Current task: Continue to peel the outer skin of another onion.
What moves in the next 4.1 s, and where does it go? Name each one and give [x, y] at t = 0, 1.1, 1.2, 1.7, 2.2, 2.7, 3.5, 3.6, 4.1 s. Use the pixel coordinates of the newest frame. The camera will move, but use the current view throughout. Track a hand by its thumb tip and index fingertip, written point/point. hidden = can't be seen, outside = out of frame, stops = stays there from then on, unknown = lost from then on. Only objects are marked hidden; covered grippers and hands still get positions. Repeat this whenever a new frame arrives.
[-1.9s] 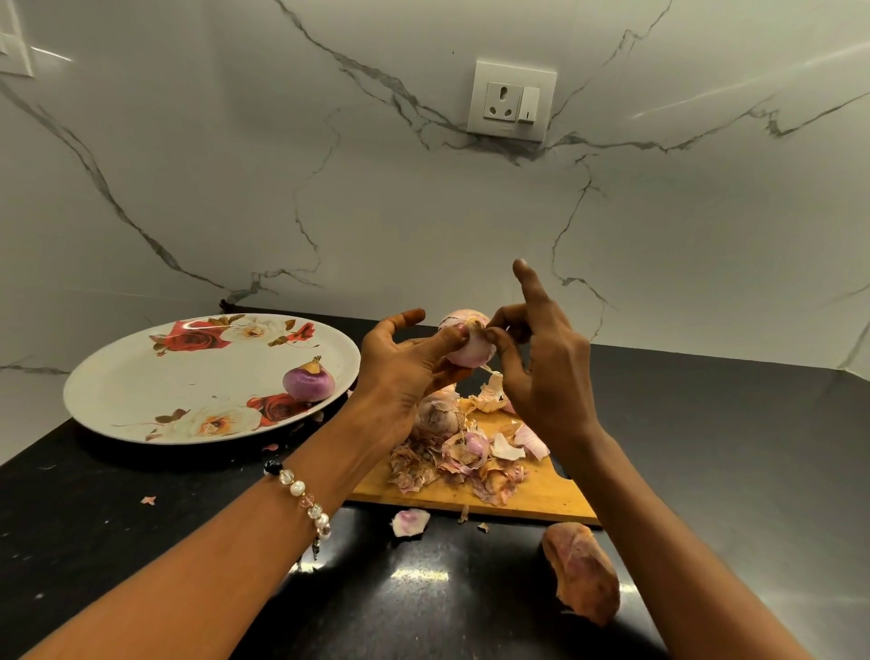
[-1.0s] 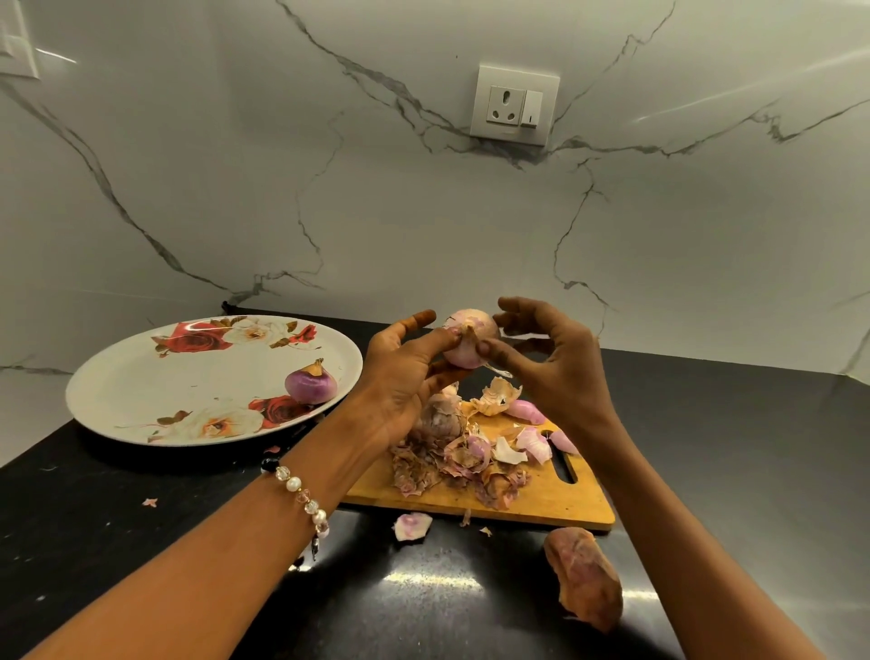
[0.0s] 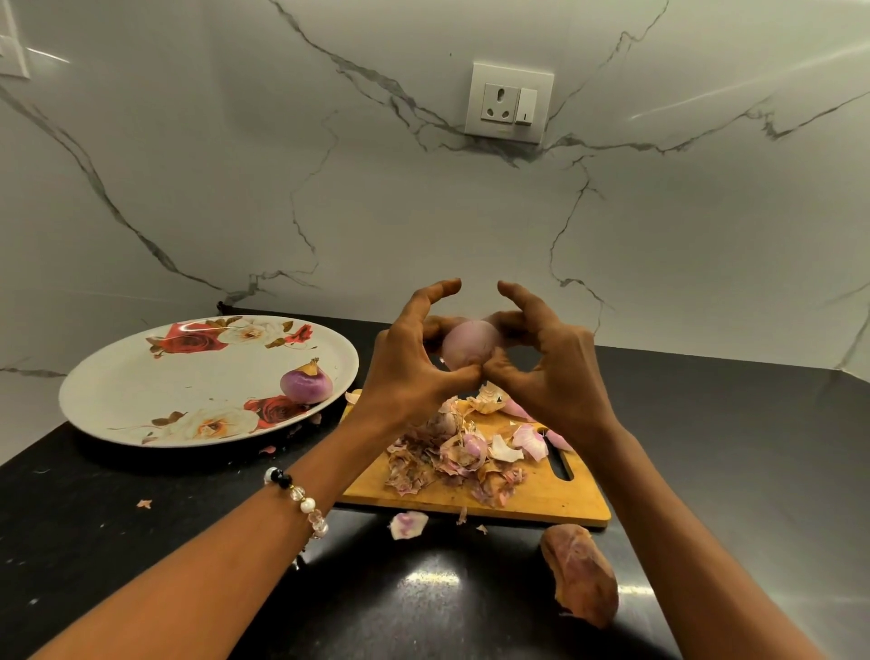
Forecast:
pale pink partly peeled onion: [470, 346] [462, 334] [459, 337] [457, 327] [462, 341] [458, 343] [460, 337] [459, 337] [458, 345]
left hand: [494, 362]/[454, 276] [479, 350]/[435, 261] [471, 338]/[428, 276] [446, 322]/[435, 311] [466, 352]/[444, 315] [461, 351]/[437, 317] [454, 339]/[442, 324] [450, 335]/[442, 324] [460, 340]/[440, 322]
right hand: [479, 354]/[503, 282] [472, 365]/[491, 286] [480, 357]/[496, 284] [476, 342]/[488, 297] [475, 351]/[484, 317] [486, 347]/[488, 317] [499, 337]/[495, 309] [494, 336]/[495, 307] [483, 342]/[486, 319]

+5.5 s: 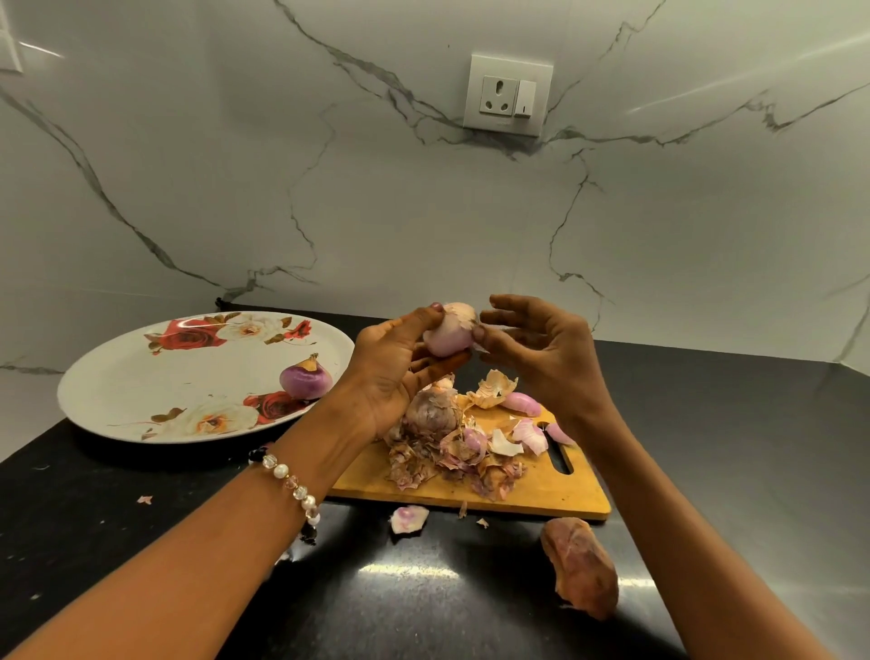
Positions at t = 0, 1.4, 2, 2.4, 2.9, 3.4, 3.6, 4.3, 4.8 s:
pale pink partly peeled onion: [450, 329] [458, 341] [457, 337] [463, 339] [457, 335] [462, 340] [466, 336] [459, 339] [461, 344]
left hand: [444, 317]/[441, 320] [455, 325]/[437, 318] [456, 325]/[434, 315] [458, 326]/[438, 320] [454, 321]/[427, 311] [462, 325]/[429, 312] [459, 317]/[438, 312] [456, 327]/[429, 309] [466, 333]/[433, 308]
right hand: [478, 339]/[488, 301] [483, 340]/[485, 318] [476, 334]/[483, 321] [499, 340]/[496, 328] [481, 335]/[483, 325] [494, 339]/[502, 338] [502, 334]/[507, 332] [479, 334]/[485, 306] [483, 342]/[487, 317]

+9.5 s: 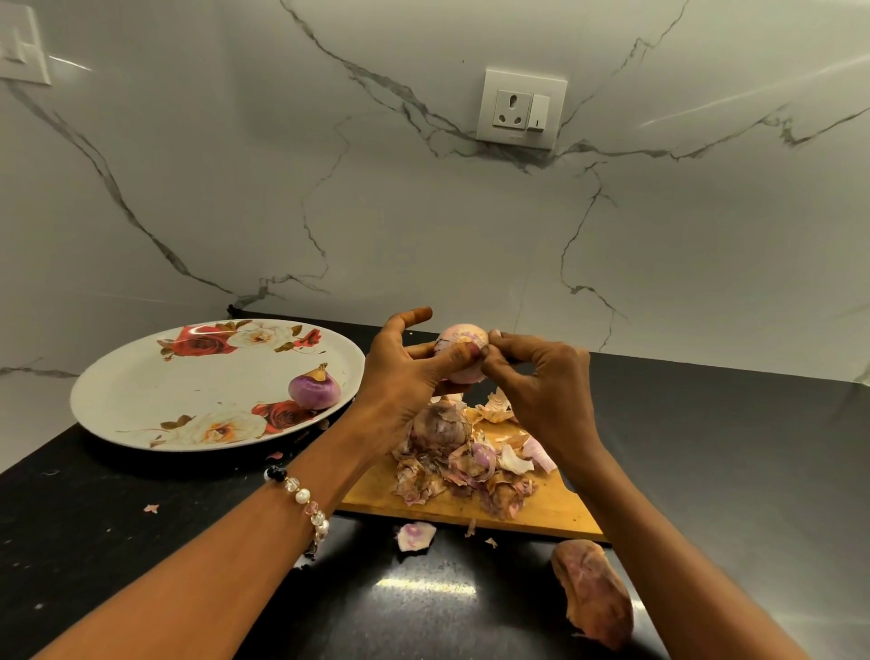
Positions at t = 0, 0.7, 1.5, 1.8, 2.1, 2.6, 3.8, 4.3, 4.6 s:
pale pink partly peeled onion: [462, 354] [471, 348] [465, 347] [471, 347] [478, 346] [464, 331] [469, 352] stops
left hand: [472, 352]/[433, 311] [472, 347]/[435, 312] [482, 346]/[426, 304] [480, 344]/[437, 310] [477, 342]/[445, 308] [450, 320]/[438, 301] [465, 336]/[445, 317] stops
right hand: [486, 350]/[490, 330] [506, 337]/[502, 316] [490, 347]/[502, 346] [495, 340]/[506, 344] [504, 336]/[515, 338] [543, 332]/[546, 332] [483, 361]/[496, 319] [490, 348]/[492, 324] [488, 358]/[496, 324]

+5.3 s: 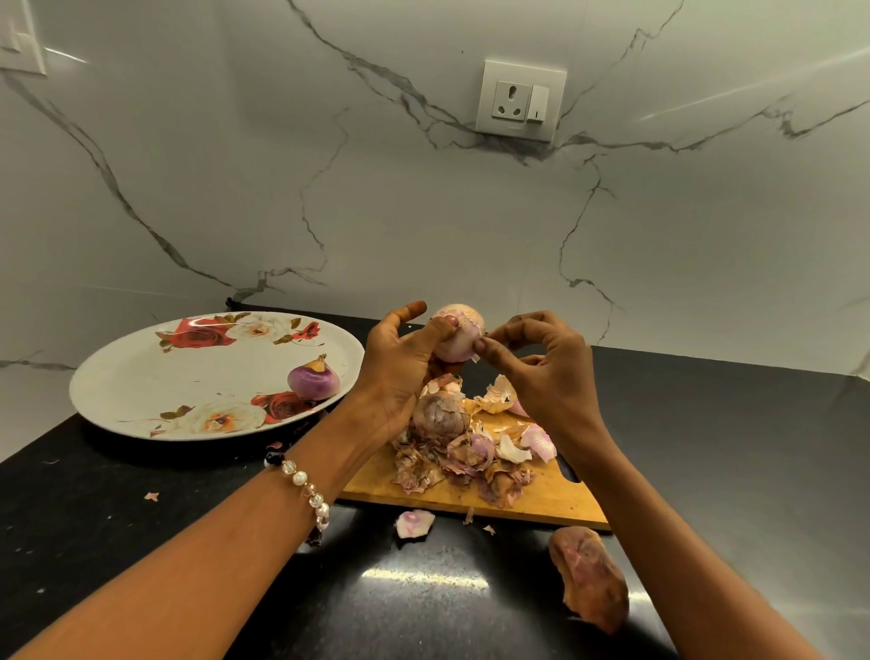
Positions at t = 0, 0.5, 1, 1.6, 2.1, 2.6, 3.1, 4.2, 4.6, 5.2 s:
pale pink partly peeled onion: [457, 333] [460, 332] [459, 344] [465, 341] [468, 340] [461, 335] [457, 334] [468, 344] [466, 349] [460, 342]
left hand: [451, 320]/[430, 304] [443, 314]/[450, 317] [452, 327]/[434, 307] [457, 322]/[436, 303] [461, 324]/[437, 300] [458, 324]/[427, 297] [442, 318]/[437, 304] [472, 331]/[440, 293] [473, 339]/[439, 296] [463, 330]/[428, 297]
right hand: [477, 341]/[487, 338] [502, 339]/[508, 341] [483, 347]/[486, 323] [498, 344]/[494, 322] [496, 343]/[496, 323] [487, 337]/[492, 335] [512, 338]/[514, 329] [497, 340]/[497, 326] [489, 345]/[490, 333] [498, 332]/[500, 317]

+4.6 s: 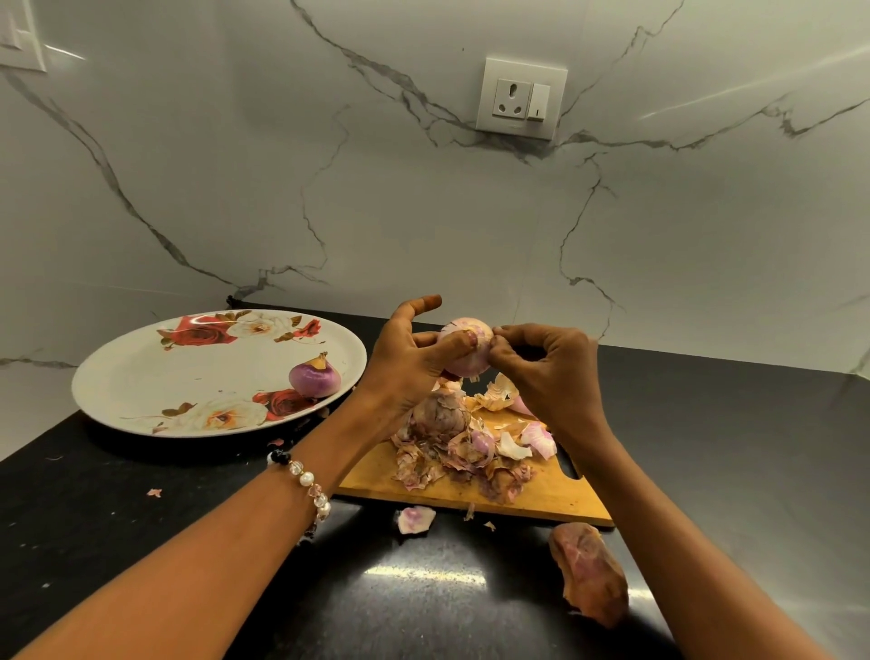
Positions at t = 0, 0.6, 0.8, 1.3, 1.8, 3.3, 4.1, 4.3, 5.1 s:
left hand: [474, 336]/[439, 294] [463, 328]/[429, 295] [466, 332]/[430, 293] [457, 323]/[441, 297] [470, 339]/[440, 298] [471, 339]/[433, 300] [467, 328]/[451, 292] [466, 334]/[450, 291] [477, 370]/[462, 301]
right hand: [489, 343]/[490, 331] [499, 330]/[501, 315] [485, 342]/[492, 336] [512, 344]/[514, 342] [493, 341]/[493, 321] [491, 343]/[491, 332] [527, 334]/[532, 335] [531, 334]/[522, 328] [497, 357]/[499, 340]

